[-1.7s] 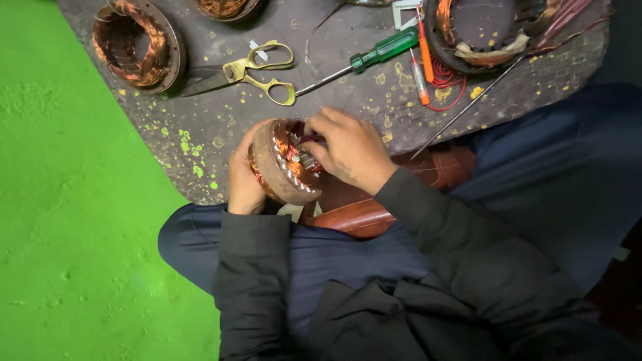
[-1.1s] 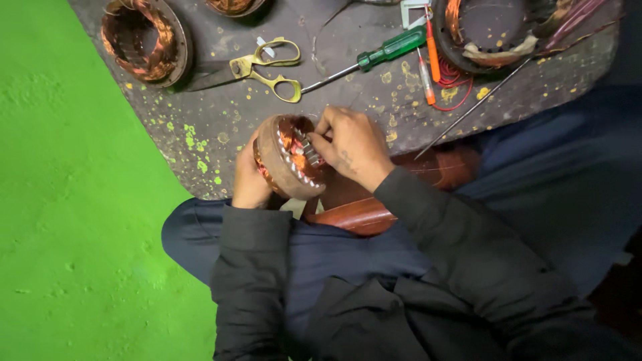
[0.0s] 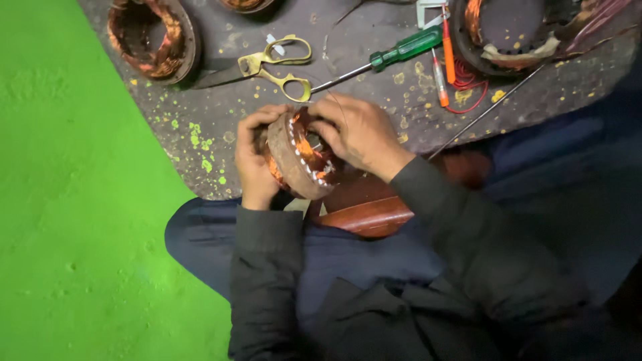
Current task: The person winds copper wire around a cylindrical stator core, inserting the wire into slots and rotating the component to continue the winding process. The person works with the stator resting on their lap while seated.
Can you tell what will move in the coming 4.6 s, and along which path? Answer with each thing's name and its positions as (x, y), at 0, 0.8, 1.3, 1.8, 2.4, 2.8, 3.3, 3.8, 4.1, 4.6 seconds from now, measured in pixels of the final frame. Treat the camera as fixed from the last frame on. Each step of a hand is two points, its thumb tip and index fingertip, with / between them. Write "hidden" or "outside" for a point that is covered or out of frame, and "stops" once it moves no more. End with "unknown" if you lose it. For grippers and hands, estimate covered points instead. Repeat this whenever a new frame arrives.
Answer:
small stator core with copper windings and white slot liners: (300, 153) (302, 143) (319, 132) (308, 130) (325, 135) (324, 127) (319, 132) (318, 134) (314, 139) (296, 146)
loose loop of reddish copper wire: hidden (324, 126) (239, 159) (232, 163) (248, 159) (241, 163) (243, 155) (239, 153) (233, 151) (228, 145)
left hand: (299, 138)/(274, 116) (281, 160)/(276, 146) (298, 157)/(298, 145) (292, 155)/(300, 143) (264, 179)/(270, 163) (277, 183)/(270, 153) (300, 157)/(295, 147) (299, 160)/(296, 153) (290, 168)/(287, 166) (274, 200)/(249, 178)
right hand: (317, 125)/(315, 113) (340, 152)/(331, 136) (359, 134)/(331, 121) (343, 131)/(318, 116) (353, 135)/(324, 122) (357, 127)/(329, 117) (352, 129)/(326, 116) (349, 132)/(318, 122) (345, 131)/(320, 125) (323, 142)/(319, 132)

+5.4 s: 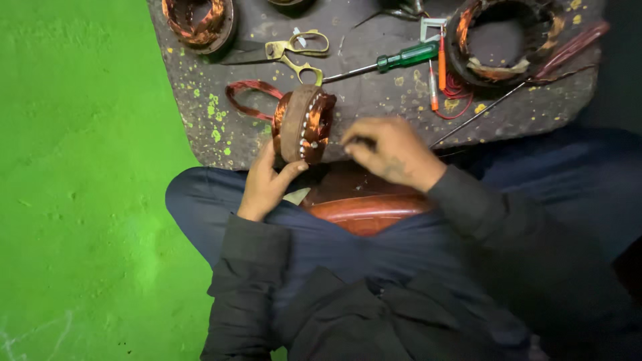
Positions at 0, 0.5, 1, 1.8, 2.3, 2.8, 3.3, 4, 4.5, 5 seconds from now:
small stator core with copper windings and white slot liners: (303, 124) (297, 123) (297, 125) (300, 125) (294, 125) (297, 131) (303, 132) (302, 132) (311, 134) (308, 137)
loose loop of reddish copper wire: (253, 98) (249, 108) (249, 108) (250, 110) (245, 113) (251, 111) (259, 106) (246, 125) (254, 112) (264, 131)
left hand: (306, 166)/(290, 133) (292, 159)/(289, 136) (299, 161)/(288, 131) (294, 160)/(286, 131) (283, 161)/(279, 133) (291, 168)/(284, 133) (297, 174)/(286, 135) (311, 177)/(287, 148) (278, 155)/(287, 133) (296, 148)/(301, 141)
right hand: (350, 147)/(346, 138) (328, 143)/(322, 130) (330, 149)/(326, 134) (334, 145)/(327, 136) (329, 143)/(318, 134) (335, 146)/(324, 137) (361, 148)/(329, 141) (344, 150)/(332, 133) (337, 157)/(342, 151) (345, 141)/(336, 134)

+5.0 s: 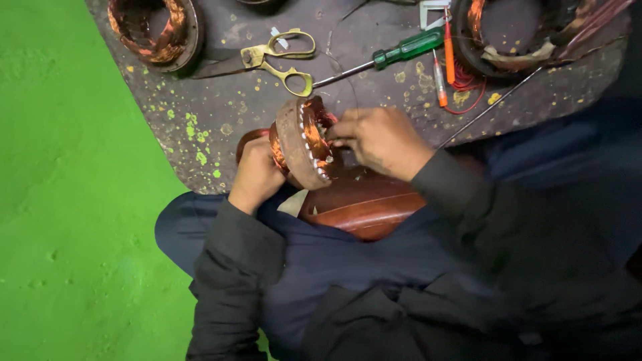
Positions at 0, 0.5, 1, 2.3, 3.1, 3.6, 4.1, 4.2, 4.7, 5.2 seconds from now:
small stator core with copper windings and white slot liners: (303, 142) (299, 140) (297, 144) (302, 145) (293, 154) (290, 153) (292, 164) (291, 156) (293, 148) (291, 150)
loose loop of reddish copper wire: (253, 143) (249, 140) (250, 141) (249, 136) (246, 137) (239, 146) (238, 149) (237, 147) (240, 143) (235, 147)
left hand: (291, 156)/(296, 147) (305, 160)/(297, 138) (303, 154)/(296, 135) (295, 160)/(291, 135) (292, 156)/(289, 141) (293, 167)/(286, 140) (277, 182)/(283, 158) (270, 180)/(278, 162) (279, 170)/(284, 145) (273, 177)/(282, 154)
right hand: (344, 143)/(333, 135) (331, 145)/(329, 133) (333, 149)/(328, 137) (331, 152)/(332, 136) (331, 156)/(323, 145) (316, 155)/(322, 140) (327, 159)/(320, 148) (325, 158)/(324, 147) (328, 149)/(324, 136) (320, 143)/(330, 135)

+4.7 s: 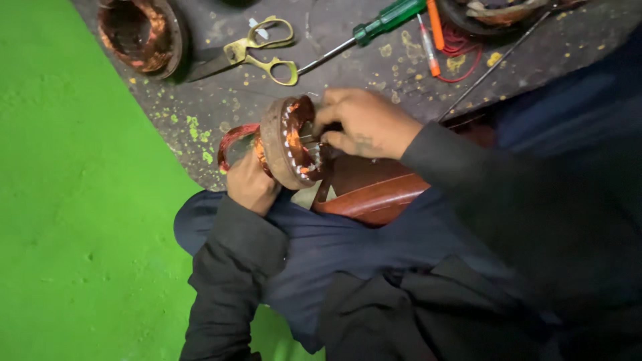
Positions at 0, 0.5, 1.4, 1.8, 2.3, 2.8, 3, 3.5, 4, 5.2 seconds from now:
small stator core with copper windings and white slot liners: (292, 141) (291, 144) (288, 145) (293, 150) (291, 150) (283, 139) (288, 133) (278, 137) (285, 139) (287, 131)
loose loop of reddish copper wire: (238, 143) (234, 148) (241, 155) (243, 156) (244, 161) hidden hidden hidden hidden hidden
left hand: (283, 164)/(283, 139) (278, 172)/(283, 149) (294, 169)/(284, 147) (292, 176)/(284, 147) (289, 173)/(285, 148) (260, 128)/(230, 100) (283, 115)/(271, 86) (286, 118)/(267, 92) (283, 125)/(267, 94) (276, 113)/(266, 89)
right hand: (327, 139)/(321, 126) (318, 133)/(328, 123) (319, 135)/(319, 122) (320, 145)/(321, 120) (324, 141)/(324, 120) (306, 126)/(307, 98) (302, 113)/(302, 97) (297, 111)/(304, 104) (296, 114)/(301, 106) (300, 102)/(317, 100)

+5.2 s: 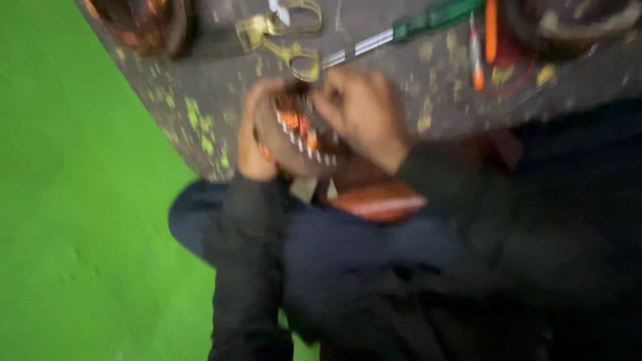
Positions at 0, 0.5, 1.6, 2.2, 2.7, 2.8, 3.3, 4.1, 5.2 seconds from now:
small stator core with copper windings and white slot liners: (298, 128) (312, 125) (327, 103) (339, 105) (352, 92) (339, 97) (333, 109) (344, 111) (331, 126)
loose loop of reddish copper wire: hidden (248, 157) (274, 127) (285, 129) (281, 124) (280, 125) (279, 119) (317, 119) hidden
left hand: (287, 108)/(279, 81) (296, 113)/(291, 80) (309, 139)/(315, 133) (319, 145)/(330, 127) (312, 154)/(307, 122) (304, 160)/(301, 127) (285, 152)/(286, 129) (312, 139)/(251, 96) (321, 136)/(249, 80)
right hand: (316, 99)/(335, 99) (341, 105)/(325, 94) (386, 105)/(386, 100) (406, 112)/(383, 89) (376, 121)/(353, 115) (360, 125)/(330, 114) (331, 134)/(307, 114) (383, 139)/(347, 121) (331, 137)/(315, 107)

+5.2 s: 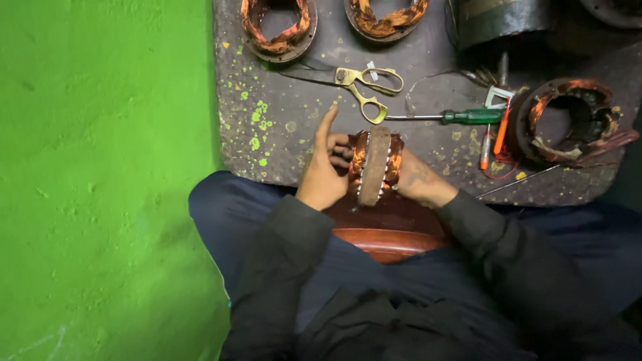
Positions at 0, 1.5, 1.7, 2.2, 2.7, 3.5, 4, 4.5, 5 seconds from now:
small stator core with copper windings and white slot liners: (375, 165) (359, 169) (355, 162) (357, 165) (343, 171) (330, 173) (337, 167) (340, 174) (338, 160)
loose loop of reddish copper wire: hidden hidden hidden hidden (366, 163) (358, 176) (361, 174) (365, 168) (368, 160)
left hand: (363, 171)/(331, 108) (338, 159)/(346, 146) (331, 156)/(341, 142) (331, 154)/(336, 142) (355, 173)/(340, 133) (329, 147)/(335, 134) (344, 161)/(334, 133) (344, 163)/(336, 137) (334, 157)/(318, 134)
right hand: (370, 174)/(363, 148) (378, 172)/(364, 171) (380, 165)/(371, 170) (379, 163)/(393, 145) (366, 166)/(371, 154) (362, 166)/(369, 165) (367, 166)/(367, 165) (364, 164)/(371, 170) (370, 163)/(377, 160)

